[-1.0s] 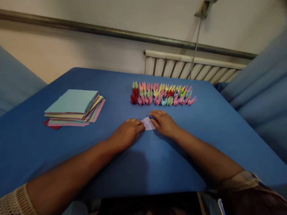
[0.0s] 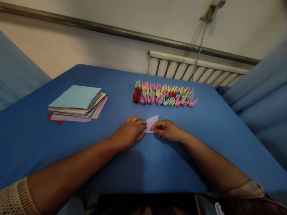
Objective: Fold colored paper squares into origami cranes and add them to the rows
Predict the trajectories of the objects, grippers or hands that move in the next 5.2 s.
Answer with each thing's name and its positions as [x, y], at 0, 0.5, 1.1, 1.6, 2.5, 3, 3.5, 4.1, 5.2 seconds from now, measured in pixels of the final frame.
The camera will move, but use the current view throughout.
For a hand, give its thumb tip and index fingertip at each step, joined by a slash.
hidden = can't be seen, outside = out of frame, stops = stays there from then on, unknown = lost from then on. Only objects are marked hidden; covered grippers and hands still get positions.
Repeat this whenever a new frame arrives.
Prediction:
left hand: [146, 133]/[148, 130] [147, 133]/[147, 132] [146, 130]/[145, 131] [145, 130]/[144, 130] [149, 131]/[151, 130] [144, 124]/[146, 123] [146, 129]/[150, 127] [145, 137]/[150, 129] [148, 130]/[149, 131]
right hand: [155, 132]/[151, 132] [155, 129]/[151, 128] [154, 125]/[154, 127] [154, 125]/[157, 127] [154, 127]/[148, 122] [151, 133]/[150, 126] [154, 126]/[155, 124] [147, 139]/[144, 122] [151, 134]/[148, 129]

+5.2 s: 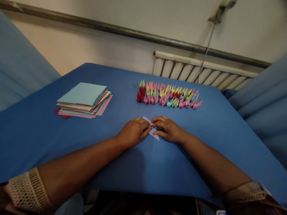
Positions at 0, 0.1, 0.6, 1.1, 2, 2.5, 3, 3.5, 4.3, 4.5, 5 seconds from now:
lavender folded origami paper: [152, 128] [152, 129] [152, 128] [151, 128] [150, 129] [149, 128] [152, 118] [147, 119] [147, 112] [147, 112] [149, 114]
left hand: [150, 130]/[151, 130] [150, 129]/[150, 131] [147, 127]/[145, 129] [146, 135]/[151, 127] [145, 131]/[147, 129] [144, 125]/[148, 121] [155, 113]/[151, 117] [152, 114]/[146, 117] [147, 109]/[149, 114] [150, 113]/[150, 114] [153, 118]/[152, 115]
right hand: [153, 134]/[150, 129] [153, 128]/[152, 127] [152, 124]/[154, 125] [155, 123]/[156, 123] [149, 126]/[153, 122] [149, 125]/[151, 119] [153, 114]/[157, 118] [153, 115]/[153, 118] [153, 118]/[154, 115] [154, 116]/[154, 116] [158, 111]/[155, 117]

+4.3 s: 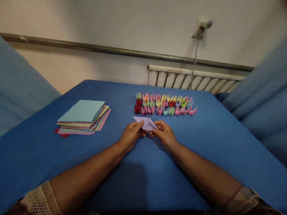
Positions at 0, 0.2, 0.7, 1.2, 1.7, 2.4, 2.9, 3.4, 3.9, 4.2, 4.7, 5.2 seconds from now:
left hand: [146, 121]/[148, 125] [149, 125]/[149, 126] [152, 129]/[151, 126] [146, 121]/[147, 120] [146, 121]/[147, 120] [148, 125]/[148, 125] [149, 125]/[149, 125] [148, 125]/[148, 126] [148, 124]/[148, 127] [149, 124]/[148, 124] [147, 123]/[146, 124] [147, 123]/[145, 123]
right hand: [151, 129]/[153, 125] [152, 127]/[153, 127] [156, 122]/[154, 128] [151, 129]/[149, 127] [153, 127]/[151, 127] [151, 129]/[151, 128] [151, 128]/[152, 127] [152, 129]/[152, 127] [153, 127]/[152, 130] [152, 128]/[152, 129] [153, 127]/[152, 127] [154, 126]/[153, 126]

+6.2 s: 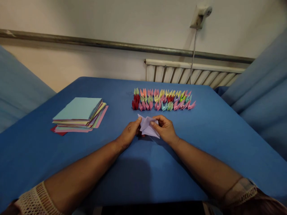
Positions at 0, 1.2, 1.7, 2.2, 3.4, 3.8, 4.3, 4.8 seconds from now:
lavender folded origami paper: [148, 126] [145, 126] [143, 125] [142, 123] [145, 130] [145, 127] [146, 126] [143, 125]
left hand: [144, 118]/[145, 133] [148, 123]/[149, 127] [149, 127]/[147, 123] [145, 121]/[145, 122] [145, 124]/[143, 124] [142, 124]/[142, 123] [146, 123]/[143, 117] [146, 121]/[143, 123]
right hand: [151, 123]/[152, 121] [149, 124]/[153, 125] [147, 128]/[150, 123] [147, 129]/[150, 120] [149, 129]/[147, 126] [151, 127]/[151, 122] [153, 120]/[153, 120] [154, 118]/[153, 120]

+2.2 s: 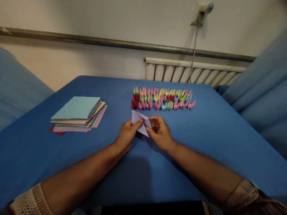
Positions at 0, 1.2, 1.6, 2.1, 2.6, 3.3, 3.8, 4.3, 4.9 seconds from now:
lavender folded origami paper: [141, 123] [144, 130] [144, 127] [145, 126] [143, 125] [144, 127] [144, 127] [145, 128] [142, 126]
left hand: [145, 121]/[145, 121] [144, 123]/[143, 123] [141, 124]/[142, 123] [145, 122]/[142, 117] [146, 121]/[142, 123] [147, 123]/[146, 123] [147, 124]/[146, 124] [149, 126]/[147, 126] [146, 122]/[146, 124]
right hand: [146, 128]/[150, 119] [149, 128]/[147, 125] [150, 126]/[150, 122] [153, 120]/[152, 120] [154, 118]/[153, 119] [153, 120]/[149, 125] [148, 127]/[152, 126] [151, 127]/[152, 126] [147, 125]/[150, 126]

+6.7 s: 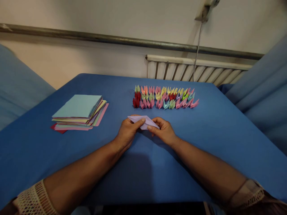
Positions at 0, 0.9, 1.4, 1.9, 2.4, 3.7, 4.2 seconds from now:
lavender folded origami paper: [144, 122] [147, 124] [147, 121] [146, 124] [146, 129] [150, 130] [148, 133]
left hand: [146, 120]/[144, 118] [147, 123]/[147, 120] [146, 118]/[145, 123] [146, 119]/[145, 123] [147, 123]/[146, 120] [148, 128]/[150, 128] [150, 139]/[151, 134]
right hand: [148, 127]/[150, 126] [151, 124]/[153, 125] [155, 117]/[157, 121] [158, 115]/[156, 124] [152, 121]/[156, 125] [157, 122]/[159, 126] [155, 136]/[148, 132]

